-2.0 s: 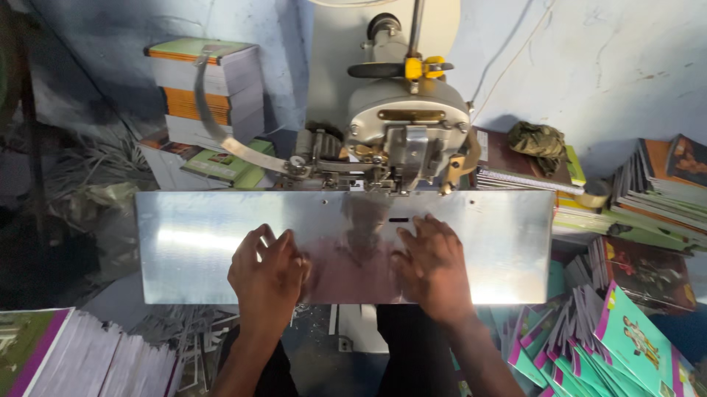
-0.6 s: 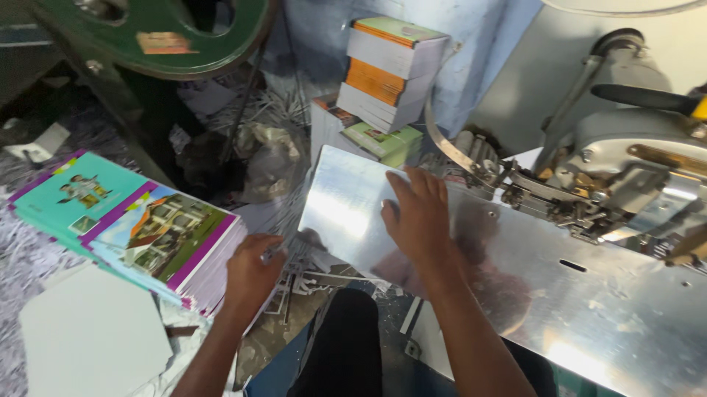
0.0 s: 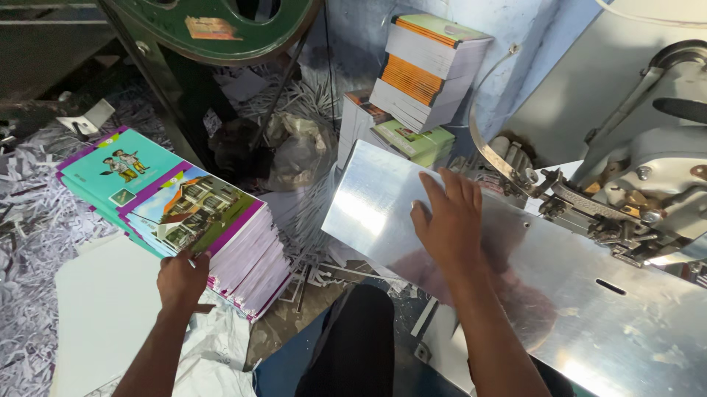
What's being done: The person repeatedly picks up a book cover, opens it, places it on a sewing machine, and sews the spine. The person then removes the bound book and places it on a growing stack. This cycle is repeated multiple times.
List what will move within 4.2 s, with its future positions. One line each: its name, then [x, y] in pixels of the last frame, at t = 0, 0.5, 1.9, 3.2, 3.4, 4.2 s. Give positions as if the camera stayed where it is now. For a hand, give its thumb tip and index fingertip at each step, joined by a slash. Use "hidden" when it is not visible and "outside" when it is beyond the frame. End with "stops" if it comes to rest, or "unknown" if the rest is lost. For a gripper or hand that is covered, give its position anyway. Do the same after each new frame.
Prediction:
teal and purple covered notebook: [157, 192] [158, 192] [159, 196] [163, 217] [167, 220] [179, 221]
left hand: [209, 253]/[194, 253] [194, 262]/[206, 246] [201, 269]/[210, 255] [253, 249]/[253, 209] [260, 231]/[267, 190] [269, 221]/[271, 214]
right hand: [417, 204]/[424, 175] [417, 206]/[425, 176] [419, 204]/[427, 178] [274, 282]/[278, 260] [285, 280]/[281, 257] [293, 277]/[305, 236]

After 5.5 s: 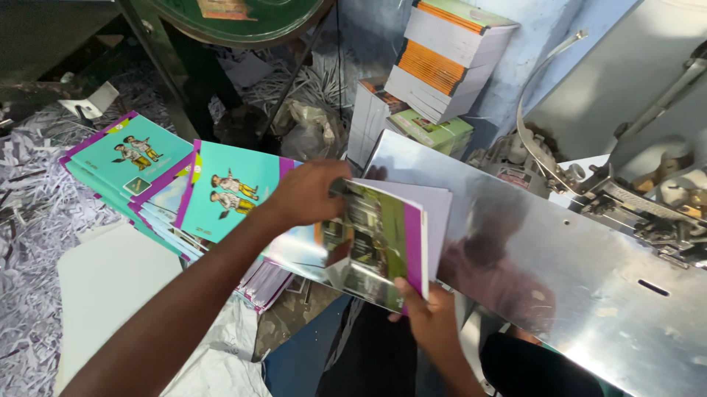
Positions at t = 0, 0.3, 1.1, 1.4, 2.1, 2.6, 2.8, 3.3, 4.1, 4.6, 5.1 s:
teal and purple covered notebook: [285, 215] [322, 225] [351, 239] [359, 236] [357, 204] [354, 207] [351, 221] [321, 209] [279, 164] [299, 138] [349, 161]
left hand: [343, 200]/[340, 186] [295, 181]/[295, 168] [248, 174]/[239, 163] [239, 201]/[238, 209] [196, 160]/[185, 143] [208, 113]/[201, 107] [211, 116]/[203, 109] [173, 103]/[167, 89] [131, 69]/[115, 51] [160, 29]/[148, 11] [251, 60]/[241, 41]
right hand: [399, 282]/[393, 279] [458, 301]/[454, 295] [498, 323]/[492, 319] [505, 320]/[500, 318] [604, 305]/[545, 276] [615, 287]/[607, 330] [626, 299]/[608, 314] [572, 311]/[555, 291] [493, 244]/[469, 229] [491, 229]/[475, 214] [519, 217]/[504, 214]

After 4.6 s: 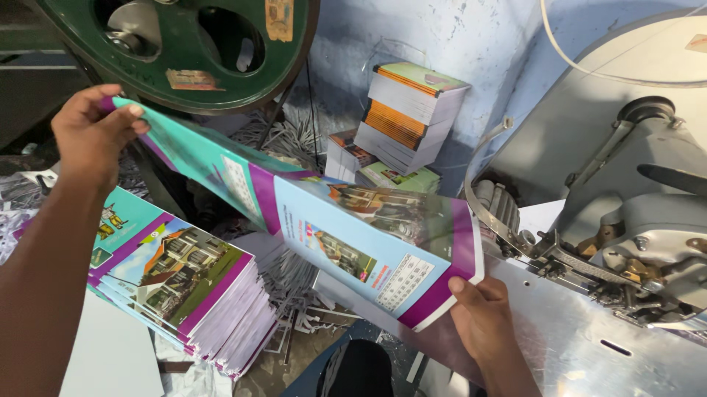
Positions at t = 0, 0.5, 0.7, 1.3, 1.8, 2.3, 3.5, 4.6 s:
teal and purple covered notebook: [267, 202] [320, 218] [340, 233] [400, 268] [416, 277] [433, 287] [449, 293] [499, 320]
left hand: [132, 106]/[121, 90] [224, 125]/[215, 108] [248, 135]/[245, 126] [299, 163]/[302, 162] [315, 170]/[321, 169] [326, 177]/[331, 174] [338, 180]/[342, 179] [382, 210]/[382, 194]
right hand: [460, 283]/[445, 267] [487, 268]/[474, 264] [507, 280]/[504, 291] [590, 310]/[599, 347] [613, 326]/[637, 349] [640, 342]/[681, 339] [671, 356]/[691, 336] outside

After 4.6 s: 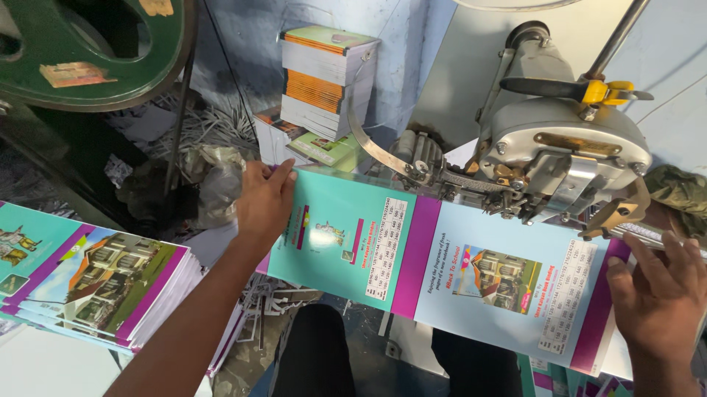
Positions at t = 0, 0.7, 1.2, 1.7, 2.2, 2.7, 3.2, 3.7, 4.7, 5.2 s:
teal and purple covered notebook: [416, 257] [424, 257] [448, 260] [459, 264] [468, 266] [478, 267] [509, 277] [536, 283] [551, 286] [574, 291]
left hand: [294, 178]/[292, 162] [300, 178]/[299, 163] [322, 182]/[319, 164] [331, 186]/[327, 168] [339, 187]/[334, 169] [341, 203]/[328, 178] [364, 219]/[360, 192] [384, 227]/[383, 199] [395, 231]/[396, 202] [416, 235]/[419, 206]
right hand: [615, 269]/[634, 251] [627, 267]/[643, 249] [551, 251]/[559, 219] [559, 250]/[566, 223] [570, 255]/[579, 226] [574, 250]/[595, 232] [545, 251]/[548, 221] [570, 258]/[572, 226] [576, 254]/[597, 231] [552, 258]/[557, 221]

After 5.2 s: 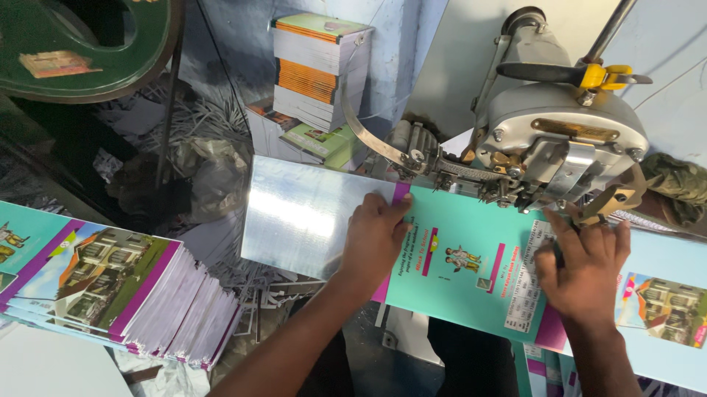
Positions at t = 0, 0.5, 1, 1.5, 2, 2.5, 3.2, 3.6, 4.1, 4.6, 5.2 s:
teal and purple covered notebook: [566, 285] [593, 289] [600, 292] [605, 294] [642, 294] [673, 299] [687, 302] [685, 309] [680, 310] [706, 343] outside
left hand: [408, 228]/[411, 199] [432, 233]/[434, 203] [438, 238]/[441, 206] [442, 240]/[445, 207] [461, 247]/[466, 212] [475, 265]/[481, 226] [484, 267]/[495, 226] [486, 269]/[496, 225] [482, 272]/[495, 234] [499, 289]/[513, 247] [604, 357]/[643, 325]
right hand: [544, 251]/[550, 214] [571, 252]/[580, 222] [580, 254]/[593, 232] [576, 255]/[594, 236] [545, 246]/[553, 216] [564, 250]/[579, 229] [579, 251]/[593, 230] [591, 260]/[604, 217] [668, 300]/[648, 239] outside outside

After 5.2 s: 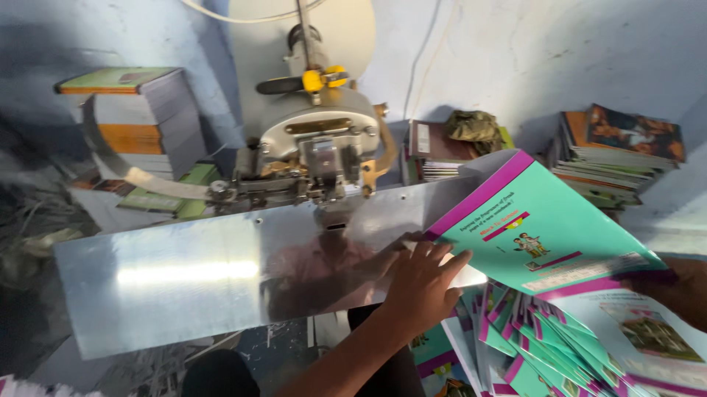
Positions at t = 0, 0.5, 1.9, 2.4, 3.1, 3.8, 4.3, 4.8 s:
teal and purple covered notebook: [597, 276] [669, 240] [621, 319] [621, 319] [621, 319] [621, 319] hidden hidden
left hand: [454, 292]/[466, 253] [479, 298]/[502, 252] [473, 296]/[479, 258] [400, 276]/[400, 249] [278, 272]/[268, 245] [188, 295]/[177, 269] [129, 338]/[113, 314] outside
right hand: [626, 283]/[621, 272] outside [616, 311]/[611, 306] [527, 252]/[526, 240] [359, 252]/[359, 227] [222, 260]/[214, 239] [166, 261]/[143, 232] [153, 269]/[137, 239]

